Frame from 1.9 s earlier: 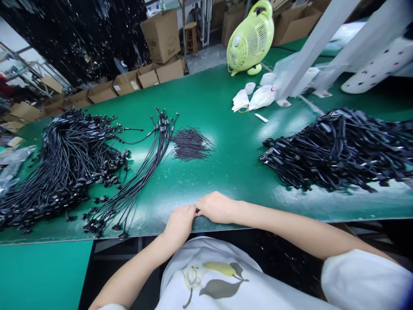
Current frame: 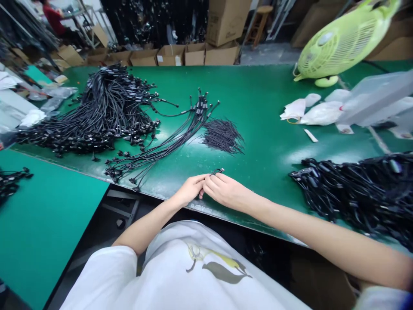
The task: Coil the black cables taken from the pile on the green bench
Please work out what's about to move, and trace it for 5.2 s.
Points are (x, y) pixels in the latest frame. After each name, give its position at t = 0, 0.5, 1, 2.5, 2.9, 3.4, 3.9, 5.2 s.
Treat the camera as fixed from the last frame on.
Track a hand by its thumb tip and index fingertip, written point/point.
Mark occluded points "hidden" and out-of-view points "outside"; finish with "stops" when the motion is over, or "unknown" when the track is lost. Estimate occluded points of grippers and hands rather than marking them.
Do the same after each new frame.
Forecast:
black cable: (209, 181) (206, 187) (204, 174) (209, 177) (213, 176) (224, 170) (227, 177) hidden
black twist tie: (208, 175) (206, 174) (204, 173) (209, 177) (216, 174) (224, 171) (227, 177) hidden
left hand: (209, 181)/(214, 182) (208, 189)/(210, 190) (201, 168)/(208, 177) (212, 171)/(211, 174) (218, 174)/(217, 179) (219, 181)/(218, 178) (225, 179)/(221, 190) (156, 149)/(155, 147)
right hand: (208, 187)/(206, 184) (209, 190)/(212, 193) (208, 170)/(208, 178) (214, 173)/(218, 162) (219, 165)/(218, 159) (235, 160)/(237, 156) (240, 162)/(239, 159) unknown

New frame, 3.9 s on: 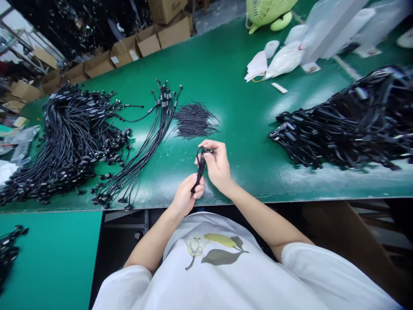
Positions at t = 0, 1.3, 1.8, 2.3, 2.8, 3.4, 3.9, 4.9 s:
black cable: hidden hidden hidden (145, 153) (118, 74) (153, 120) (162, 157) (145, 161)
left hand: (198, 172)/(201, 183) (134, 162)/(133, 160) (132, 160)/(133, 157) (132, 163)/(135, 163) (100, 162)/(109, 158) (85, 158)/(92, 158) (116, 165)/(127, 167) (128, 167)/(135, 168)

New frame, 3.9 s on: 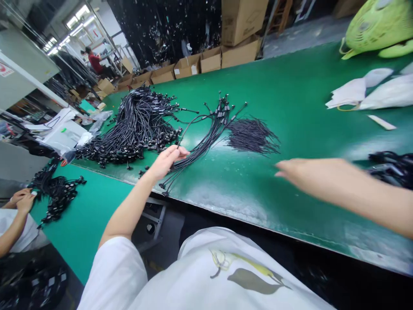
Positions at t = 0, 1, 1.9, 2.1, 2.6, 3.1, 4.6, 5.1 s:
black cable: (223, 155) (205, 154) (231, 175) (230, 177) (234, 179) (242, 184) (257, 195) (243, 197)
left hand: (181, 150)/(185, 155) (189, 155)/(192, 158) (228, 184)/(233, 185) (224, 177)/(229, 185) (232, 181)/(230, 187) (245, 193)/(244, 185) (256, 192)/(259, 203) (245, 196)/(241, 202)

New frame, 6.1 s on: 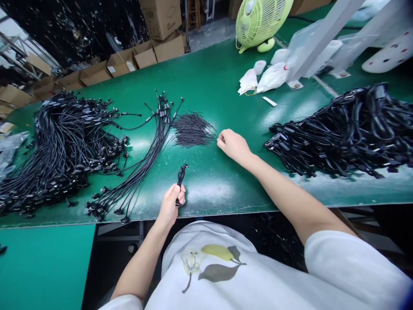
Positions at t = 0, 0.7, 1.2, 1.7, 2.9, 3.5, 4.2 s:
black cable: (181, 184) (187, 187) (187, 182) (189, 190) (182, 190) (188, 189) (213, 186)
black twist tie: hidden (213, 153) (184, 184) hidden (183, 191) (188, 191) hidden
left hand: (182, 184)/(185, 190) (188, 189)/(187, 191) (188, 185)/(191, 177) (190, 192)/(186, 177) (184, 192)/(191, 205) (187, 190)/(192, 187) (213, 190)/(213, 197)
right hand: (219, 142)/(218, 143) (217, 155)/(218, 156) (193, 191)/(192, 192) (191, 196)/(191, 197) (184, 188)/(191, 195) (187, 191)/(197, 200) (214, 162)/(209, 171)

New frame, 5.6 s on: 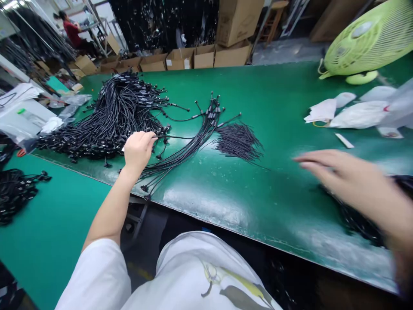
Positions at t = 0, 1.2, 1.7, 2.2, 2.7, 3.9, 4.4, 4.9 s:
black cable: (184, 138) (187, 134) (219, 174) (203, 161) (210, 170) (218, 182) (227, 192) (230, 195)
left hand: (156, 140)/(156, 138) (138, 159)/(141, 165) (196, 183)/(203, 191) (186, 164)/(191, 167) (165, 182)/(166, 188) (210, 185)/(217, 191) (213, 197)/(218, 204) (226, 206)/(225, 212)
right hand: (275, 161)/(268, 158) (247, 150)/(249, 149) (238, 170)/(240, 169) (231, 205)/(234, 209) (302, 158)/(291, 162) (235, 171)/(230, 184) (245, 166)/(241, 183) (231, 178)/(234, 179)

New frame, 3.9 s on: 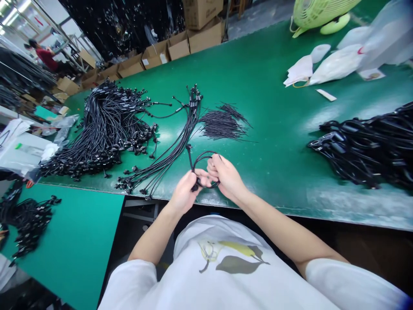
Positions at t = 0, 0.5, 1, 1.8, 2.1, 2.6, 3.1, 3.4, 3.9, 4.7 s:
black cable: (202, 166) (209, 173) (214, 175) (221, 184) (228, 185) (212, 180) (212, 181) (215, 181) (200, 165) (211, 171)
black twist tie: hidden hidden hidden hidden hidden hidden hidden hidden (252, 126) (234, 157)
left hand: (195, 171)/(203, 174) (197, 181)/(205, 186) (214, 186)/(216, 192) (224, 178)/(230, 189) (230, 185)/(233, 191) (211, 181)/(211, 176) (215, 184)/(212, 189) (216, 181)/(214, 190) (202, 166)/(202, 173) (213, 174)/(215, 175)
right hand: (212, 152)/(215, 165) (217, 145)/(220, 162) (207, 159)/(214, 159) (215, 145)/(216, 157) (228, 145)/(223, 158) (215, 182)/(217, 178) (215, 182)/(218, 182) (216, 183)/(221, 181) (249, 133)/(256, 134) (242, 163)/(240, 158)

